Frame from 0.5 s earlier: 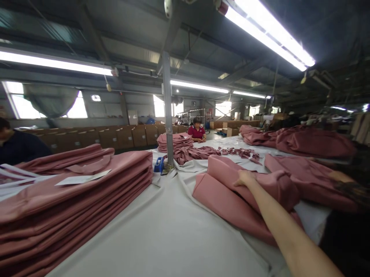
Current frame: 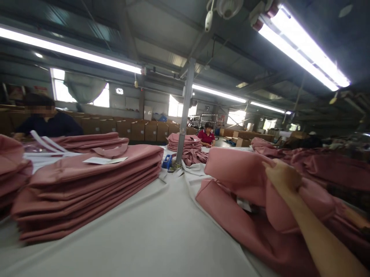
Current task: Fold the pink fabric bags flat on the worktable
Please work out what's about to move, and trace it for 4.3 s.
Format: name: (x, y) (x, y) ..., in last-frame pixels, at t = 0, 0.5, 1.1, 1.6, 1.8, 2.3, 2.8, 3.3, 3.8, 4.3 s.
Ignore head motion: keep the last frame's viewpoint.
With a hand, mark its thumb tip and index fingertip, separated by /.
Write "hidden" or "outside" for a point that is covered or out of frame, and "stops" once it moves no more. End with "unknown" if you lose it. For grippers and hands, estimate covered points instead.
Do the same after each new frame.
pink fabric bag with paper tags: (266, 183) outside outside outside outside outside outside outside outside outside
right hand: (265, 162)/(271, 164) outside outside outside outside outside outside outside outside unknown

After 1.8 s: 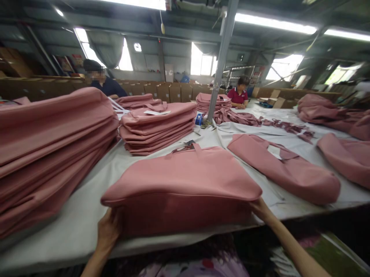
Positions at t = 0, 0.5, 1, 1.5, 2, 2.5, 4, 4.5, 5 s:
pink fabric bag with paper tags: (182, 189) (188, 186) (188, 186) (188, 181) (186, 180) (180, 182) (201, 178) (200, 182) (191, 181)
left hand: (120, 210)/(119, 213) (132, 205)/(129, 208) (168, 207)/(169, 182) (161, 204)/(165, 206) (164, 205)/(183, 194) (161, 209)/(179, 197) (135, 199)/(133, 203) (135, 178)/(142, 168) (165, 206)/(165, 188)
right hand: (246, 201)/(247, 203) (243, 196)/(243, 195) (232, 201)/(245, 172) (228, 192)/(226, 193) (241, 191)/(232, 186) unknown

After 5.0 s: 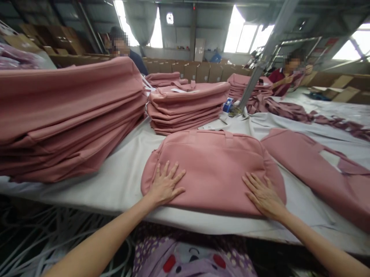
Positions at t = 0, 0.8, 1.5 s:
pink fabric bag with paper tags: (213, 171) (209, 168) (210, 183)
right hand: (248, 191)/(243, 178) (269, 183)/(279, 177) (255, 204)/(248, 188)

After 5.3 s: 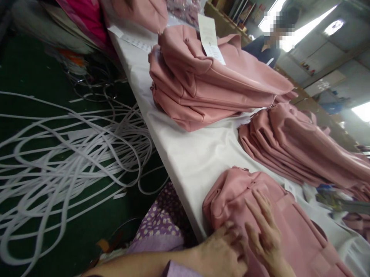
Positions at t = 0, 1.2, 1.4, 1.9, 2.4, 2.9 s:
pink fabric bag with paper tags: (275, 235) (276, 200) (281, 199) (277, 204) (276, 209) (287, 235)
left hand: (247, 269)/(246, 257) (225, 198)/(229, 197) (226, 193)/(224, 192) (229, 172)/(218, 179) (215, 173)/(211, 177) (213, 180)/(212, 170)
right hand: (247, 221)/(247, 200) (241, 203)/(232, 211) (242, 201)/(232, 202) (235, 184)/(238, 169) (228, 182)/(234, 168) (232, 182)/(242, 168)

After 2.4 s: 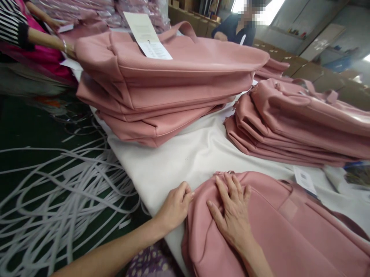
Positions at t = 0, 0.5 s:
pink fabric bag with paper tags: (277, 235) outside
left hand: (192, 192)/(189, 199) (187, 205)/(187, 190)
right hand: (211, 200)/(216, 179) (216, 199)/(224, 178)

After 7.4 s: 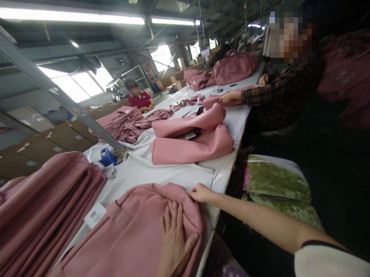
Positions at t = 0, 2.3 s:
pink fabric bag with paper tags: (139, 235) outside
left hand: (192, 230)/(179, 207) outside
right hand: (188, 193)/(192, 201) (176, 206)/(176, 183)

